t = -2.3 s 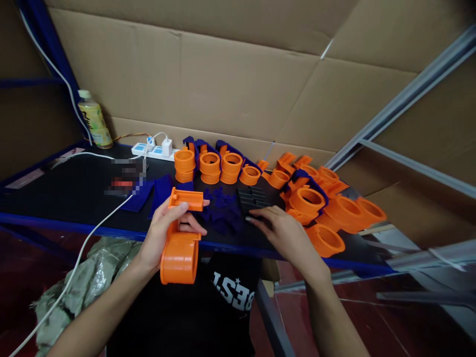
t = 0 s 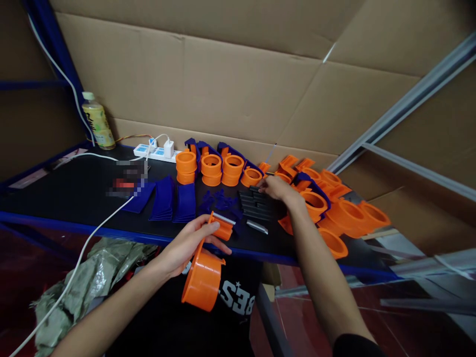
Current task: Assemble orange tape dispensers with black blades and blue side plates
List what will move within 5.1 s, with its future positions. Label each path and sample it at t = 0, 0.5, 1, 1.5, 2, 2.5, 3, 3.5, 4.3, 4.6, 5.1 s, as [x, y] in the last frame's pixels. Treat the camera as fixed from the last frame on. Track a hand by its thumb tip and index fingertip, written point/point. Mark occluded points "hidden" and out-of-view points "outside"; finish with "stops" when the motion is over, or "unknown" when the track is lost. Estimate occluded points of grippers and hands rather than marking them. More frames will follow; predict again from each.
orange tape dispenser body: [205, 266] [213, 256] [211, 260] [201, 256] [196, 255] [199, 253] [199, 259] [197, 264] [193, 275] [206, 273] [202, 241]
silver serrated blade: [224, 218] [212, 207] [207, 209] [200, 204] [195, 202] [195, 202] [190, 202] [202, 205] [204, 211] [208, 208] hidden
black plastic blade bar: [254, 189] [222, 212] [207, 215] [201, 210] [199, 208] [200, 209] [195, 208] [205, 212] [203, 218] [208, 215] [196, 206]
small blue side plate: hidden hidden hidden hidden [223, 196] [221, 193] [220, 213] [219, 216] [217, 226] [221, 222] [205, 203]
left hand: [221, 223]/[223, 224] [215, 214]/[214, 213] [214, 217]/[213, 212] [203, 209]/[208, 215] [195, 200]/[207, 218] [195, 201]/[206, 205] [190, 202]/[204, 213] [200, 206]/[214, 219] [211, 227]/[210, 221] [207, 224]/[215, 214] [203, 226]/[197, 196]
right hand: [262, 189]/[258, 189] [233, 216]/[228, 210] [225, 226]/[211, 220] [238, 212]/[225, 204] [226, 197]/[221, 193] [226, 196]/[221, 192] [224, 221]/[223, 208] [221, 226]/[220, 204] [222, 235]/[216, 216] [226, 231]/[220, 211] [213, 261]/[209, 232]

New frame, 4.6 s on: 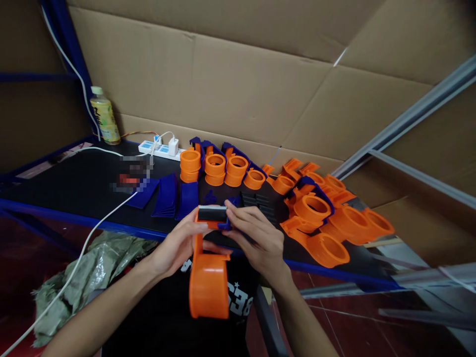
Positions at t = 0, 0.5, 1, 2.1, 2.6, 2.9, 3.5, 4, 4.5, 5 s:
orange tape dispenser body: [209, 271] [205, 240] [207, 230] [183, 219] [185, 216] [198, 214] [203, 223] [201, 228] [209, 235] [211, 230]
silver serrated blade: [212, 207] hidden hidden hidden hidden hidden hidden [189, 212] [195, 227] [178, 201]
black plastic blade bar: [212, 214] [201, 204] hidden hidden hidden hidden hidden hidden hidden hidden
small blue side plate: [225, 221] [210, 201] hidden [164, 186] [169, 182] [179, 188] [185, 196] [193, 234] [199, 253] [188, 218]
flat blue plastic flap: [189, 196] [189, 196] hidden hidden [201, 186] [205, 189] [206, 197] [222, 228] [225, 242] [218, 216]
left hand: [211, 222]/[219, 213] [207, 224]/[202, 194] [186, 196]/[195, 190] [167, 187]/[176, 199] [173, 185]/[178, 186] [184, 192]/[177, 184] [192, 200]/[185, 189] [211, 240]/[202, 200] [218, 266]/[217, 211] [205, 217]/[192, 193]
right hand: [229, 230]/[225, 210] [216, 260]/[213, 231] [221, 225]/[216, 220] [201, 182]/[205, 185] [208, 174]/[212, 179] [212, 188]/[213, 186] [221, 207]/[217, 200] [221, 214]/[217, 210] [223, 225]/[230, 226] [211, 248]/[221, 206]

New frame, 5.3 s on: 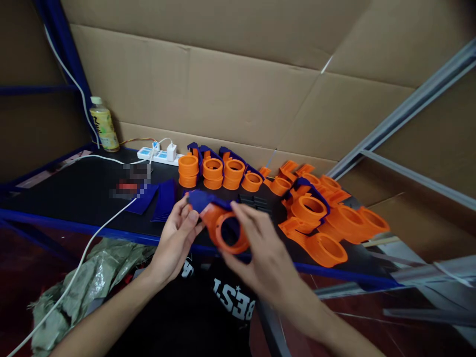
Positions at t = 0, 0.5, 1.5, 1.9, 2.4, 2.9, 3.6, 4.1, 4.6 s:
orange tape dispenser body: [222, 224] [256, 169] stops
orange tape dispenser body: [277, 183] [277, 183] [277, 183] [277, 183] [278, 178] [278, 173] [210, 242] [205, 252] [203, 255]
small blue side plate: [198, 201] [248, 156] hidden hidden hidden hidden hidden hidden hidden
flat blue plastic flap: [219, 202] [258, 159] hidden hidden hidden hidden hidden hidden hidden
left hand: [194, 207]/[193, 195] [215, 223]/[220, 212] [225, 238]/[232, 229] [226, 240]/[235, 233] [226, 240]/[235, 233] [226, 240]/[236, 235] [203, 212]/[210, 197] [212, 215]/[219, 211] [215, 218]/[221, 216]
right hand: [233, 237]/[236, 197] [256, 170]/[262, 159] [249, 175]/[258, 153] [261, 177]/[258, 158] unknown

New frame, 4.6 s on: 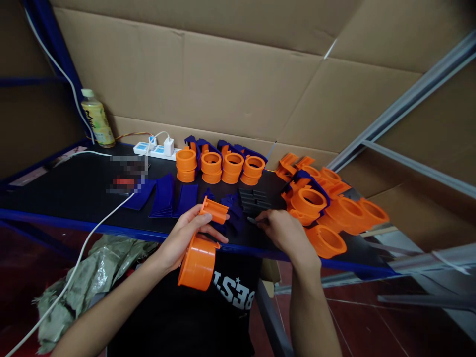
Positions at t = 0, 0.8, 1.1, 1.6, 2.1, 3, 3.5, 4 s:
orange tape dispenser body: [199, 252] [200, 247] [201, 248] [207, 260] [209, 265] [205, 260] [203, 256] [205, 253]
silver serrated blade: [252, 220] [253, 221] [253, 220] [239, 220] [225, 217] [223, 212] [221, 210] [217, 205]
left hand: [213, 213]/[219, 211] [213, 212]/[218, 209] [214, 213]/[219, 211] [227, 225]/[227, 221] [228, 229]/[227, 224] [221, 221]/[223, 219] [220, 220]/[221, 218] [217, 215]/[218, 213]
right hand: [263, 222]/[256, 222] [263, 223]/[261, 224] [262, 222]/[263, 224] [245, 222]/[244, 222] [233, 217]/[229, 216] [256, 212]/[251, 207] [253, 189]/[249, 186] [248, 186]/[245, 181]

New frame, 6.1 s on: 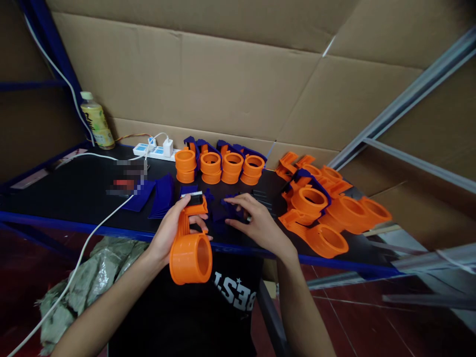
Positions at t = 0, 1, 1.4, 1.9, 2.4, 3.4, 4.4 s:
orange tape dispenser body: [190, 246] [198, 252] [195, 257] [200, 264] [207, 268] [207, 267] [203, 247]
silver serrated blade: [192, 194] [201, 201] [204, 204] [206, 207] [211, 215] hidden hidden
black plastic blade bar: [195, 200] [205, 208] [206, 210] [206, 214] [211, 222] [211, 226] [199, 209]
small blue side plate: [226, 210] [222, 210] [215, 212] [218, 218] [225, 229] [226, 233] [207, 201]
left hand: [191, 195]/[201, 203] [203, 203]/[208, 212] [208, 211]/[209, 214] [211, 220]/[208, 216] [216, 226]/[212, 219] [215, 237]/[214, 218] [202, 221]/[199, 203]
right hand: [228, 220]/[223, 201] [220, 217]/[219, 198] [210, 219]/[216, 204] [213, 229]/[218, 208] [224, 239]/[225, 215] [227, 240]/[227, 218] [205, 256]/[207, 248]

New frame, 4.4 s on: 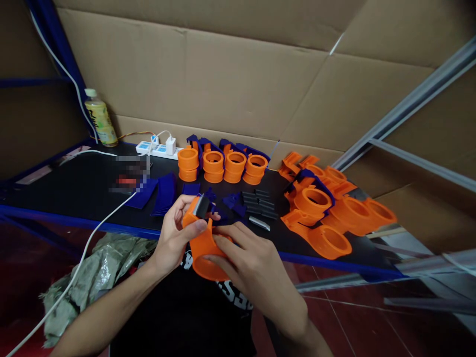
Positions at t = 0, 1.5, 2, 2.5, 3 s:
orange tape dispenser body: [206, 245] [188, 222] [198, 219] [205, 229] [208, 231]
silver serrated blade: hidden [165, 179] [173, 187] [180, 195] hidden
small blue side plate: [210, 199] [160, 189] [174, 198] [188, 211] [196, 243]
flat blue plastic flap: [190, 189] hidden [205, 204] [213, 211] [225, 241]
left hand: [206, 219]/[203, 202] [159, 183]/[191, 184] [183, 193]/[180, 184] [201, 211]/[195, 192] [211, 257]/[211, 209]
right hand: [209, 254]/[211, 246] [201, 190]/[205, 190] [212, 214]/[212, 210] [214, 231]/[221, 219] [223, 228]/[230, 218]

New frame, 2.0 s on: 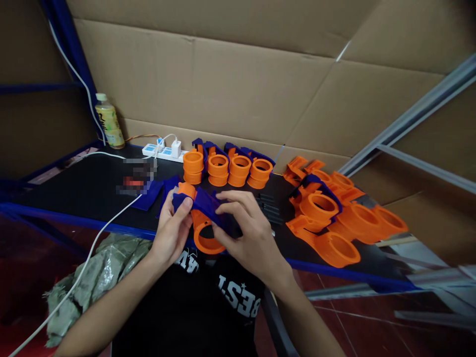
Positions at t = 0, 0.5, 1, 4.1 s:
orange tape dispenser body: [204, 222] [211, 233] [214, 235] [281, 179]
silver serrated blade: [180, 190] [187, 199] hidden hidden
small blue side plate: [181, 201] [194, 214] [203, 247] hidden
flat blue plastic flap: [212, 208] [220, 215] [233, 246] [282, 168]
left hand: [190, 196]/[187, 188] [208, 215]/[201, 196] [218, 261]/[217, 213] [250, 259]/[258, 254]
right hand: [218, 218]/[218, 214] [221, 235]/[228, 223] [231, 233]/[236, 222] [329, 141]/[327, 147]

